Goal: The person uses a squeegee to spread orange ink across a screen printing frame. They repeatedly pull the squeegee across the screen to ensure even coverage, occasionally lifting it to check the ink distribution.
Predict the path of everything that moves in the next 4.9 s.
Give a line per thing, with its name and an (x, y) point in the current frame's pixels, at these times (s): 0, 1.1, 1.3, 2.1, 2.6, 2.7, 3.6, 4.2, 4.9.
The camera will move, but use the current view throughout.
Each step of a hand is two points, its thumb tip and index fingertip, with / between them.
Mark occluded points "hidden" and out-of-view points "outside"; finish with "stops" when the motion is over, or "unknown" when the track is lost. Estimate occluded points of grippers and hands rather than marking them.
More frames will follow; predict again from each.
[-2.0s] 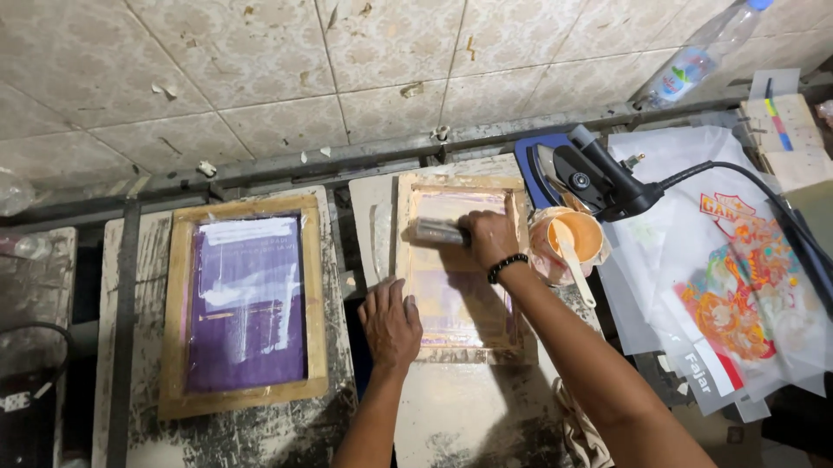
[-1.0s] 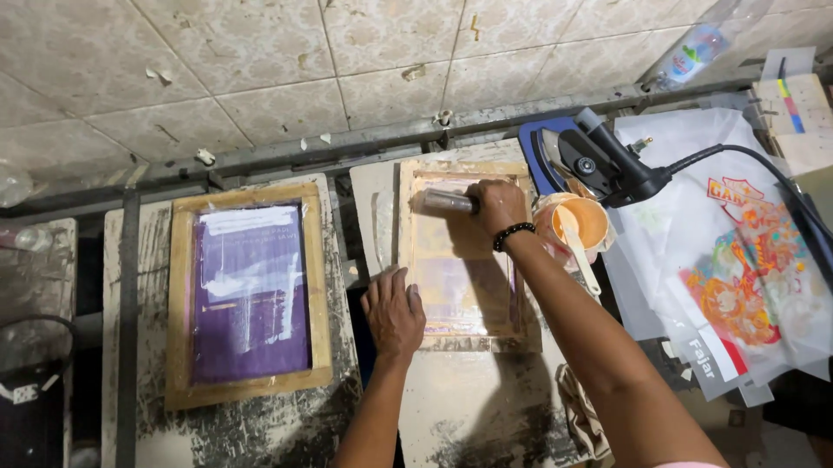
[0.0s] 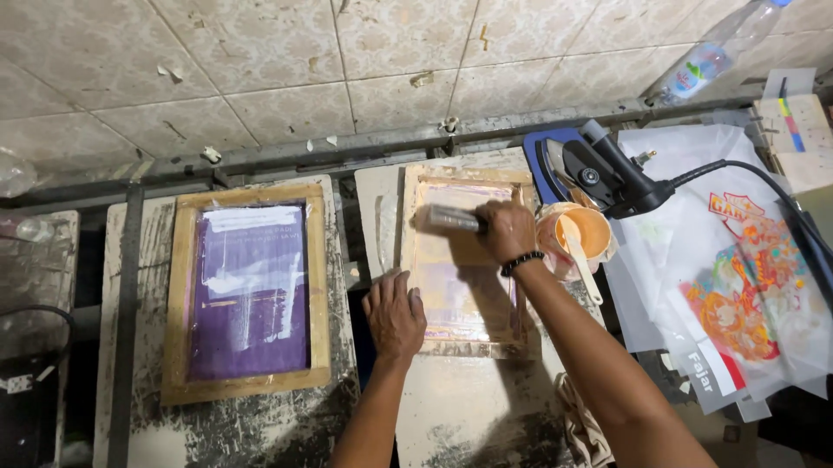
metal-handled squeegee: (454, 220) (460, 219) (454, 226) (456, 255) (448, 269) (451, 271) (449, 247) (457, 264) (453, 277)
right hand: (481, 227)/(477, 220) (489, 230)/(485, 223) (482, 227)/(477, 226) (482, 260)/(484, 258) (475, 276)/(475, 270) (479, 275)/(480, 272) (473, 254)/(470, 249) (476, 269)/(475, 269) (486, 283)/(481, 277)

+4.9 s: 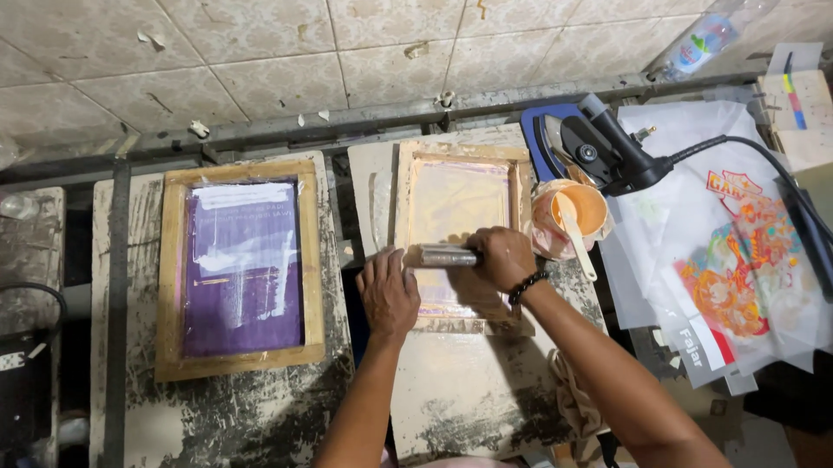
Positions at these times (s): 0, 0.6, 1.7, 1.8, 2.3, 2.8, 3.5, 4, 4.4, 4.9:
metal-handled squeegee: (448, 256) (458, 208) (453, 227) (455, 190) (446, 234) (453, 224) (458, 240) (443, 215) (448, 188) (445, 249)
right hand: (481, 262)/(476, 256) (486, 220)/(482, 211) (482, 234)/(473, 225) (482, 198)/(479, 195) (474, 241)/(471, 234) (480, 235)/(476, 226) (486, 254)/(481, 242) (461, 217)/(462, 218) (476, 202)/(477, 190) (475, 257)/(474, 249)

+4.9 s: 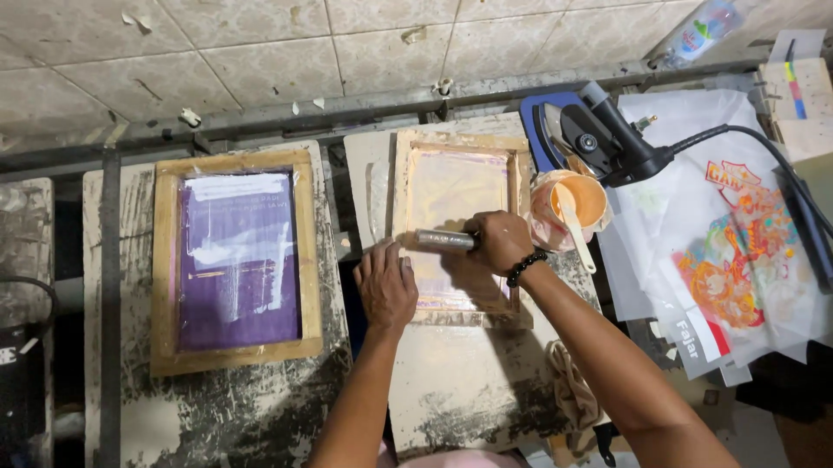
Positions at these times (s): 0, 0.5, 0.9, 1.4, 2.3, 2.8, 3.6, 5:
metal-handled squeegee: (444, 241) (448, 233) (443, 213) (471, 227) (549, 229) (571, 229) (652, 179) (587, 189)
wooden printing screen with orange ink: (459, 229) (459, 229) (459, 229) (459, 229) (460, 228) (462, 230) (486, 203) (474, 224)
left hand: (406, 258)/(401, 245) (406, 256)/(402, 242) (405, 258)/(401, 245) (410, 275)/(403, 252) (420, 327)/(405, 310) (420, 329)/(405, 310) (425, 252)/(418, 234) (418, 309)/(410, 286)
right hand: (474, 249)/(473, 241) (474, 239)/(476, 236) (471, 221)/(468, 214) (487, 265)/(483, 242) (539, 257)/(557, 252) (559, 258)/(578, 255) (640, 215)/(655, 204) (587, 202)/(599, 193)

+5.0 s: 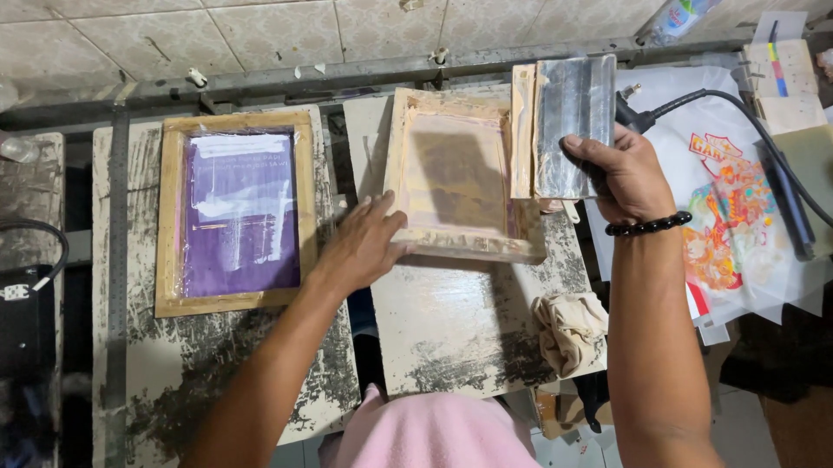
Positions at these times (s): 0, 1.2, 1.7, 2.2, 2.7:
metal-handled squeegee: (564, 127) (462, 130) (472, 134) (435, 145) (436, 177)
left hand: (408, 249)/(401, 228) (373, 171)/(367, 172) (358, 158)/(355, 166) (403, 198)/(397, 193) (399, 196)/(395, 192)
right hand: (563, 139)/(574, 132) (460, 152)/(469, 145) (471, 155)/(480, 146) (463, 157)/(460, 151) (462, 179)/(462, 180)

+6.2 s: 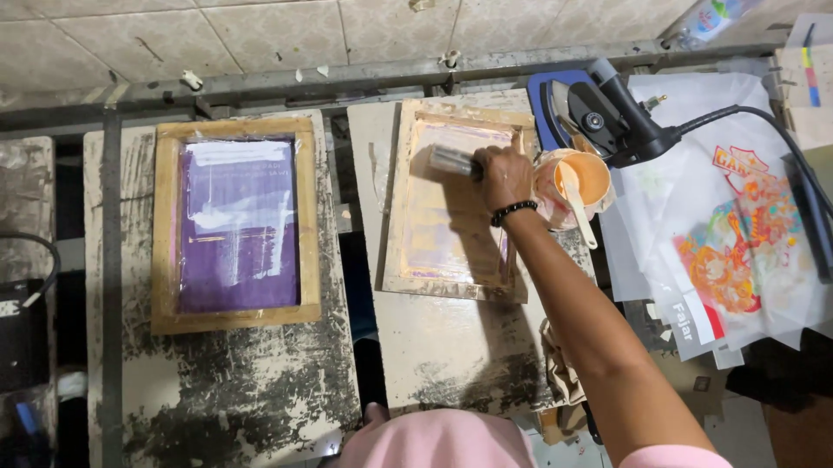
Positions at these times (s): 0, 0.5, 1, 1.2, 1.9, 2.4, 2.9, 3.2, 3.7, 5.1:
metal-handled squeegee: (454, 162) (446, 188) (448, 201) (450, 147) (435, 190) (441, 139) (434, 212) (446, 170) (449, 155) (438, 190)
right hand: (482, 169)/(477, 170) (476, 196)/(469, 195) (473, 192)/(464, 191) (480, 153)/(472, 160) (458, 197)/(453, 195) (470, 145)/(464, 137) (461, 221)/(462, 214) (470, 178)/(468, 176) (476, 166)/(472, 160) (466, 202)/(463, 194)

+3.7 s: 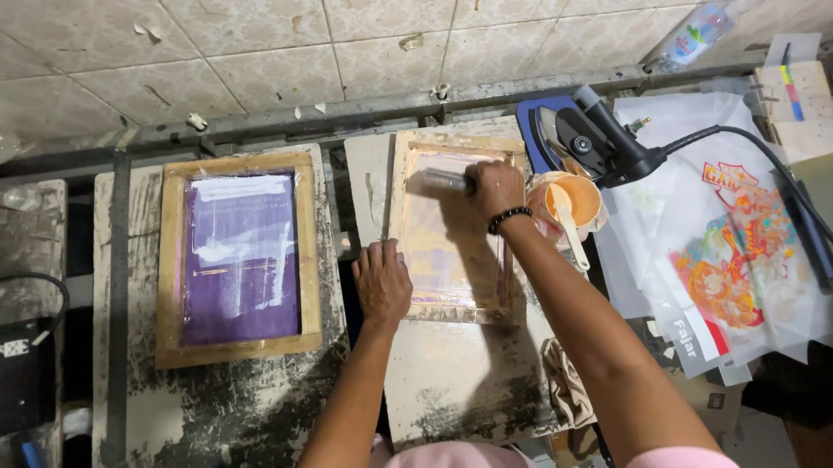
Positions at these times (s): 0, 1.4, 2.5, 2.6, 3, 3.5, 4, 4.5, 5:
metal-handled squeegee: (448, 181) (438, 215) (439, 211) (436, 242) (434, 205) (444, 173) (441, 200) (442, 187) (443, 225)
right hand: (474, 191)/(470, 185) (465, 226)/(463, 218) (462, 227)/(460, 216) (464, 249)/(464, 240) (458, 216)/(459, 215) (468, 185)/(470, 175) (466, 209)/(463, 205) (470, 199)/(466, 190) (470, 237)/(467, 225)

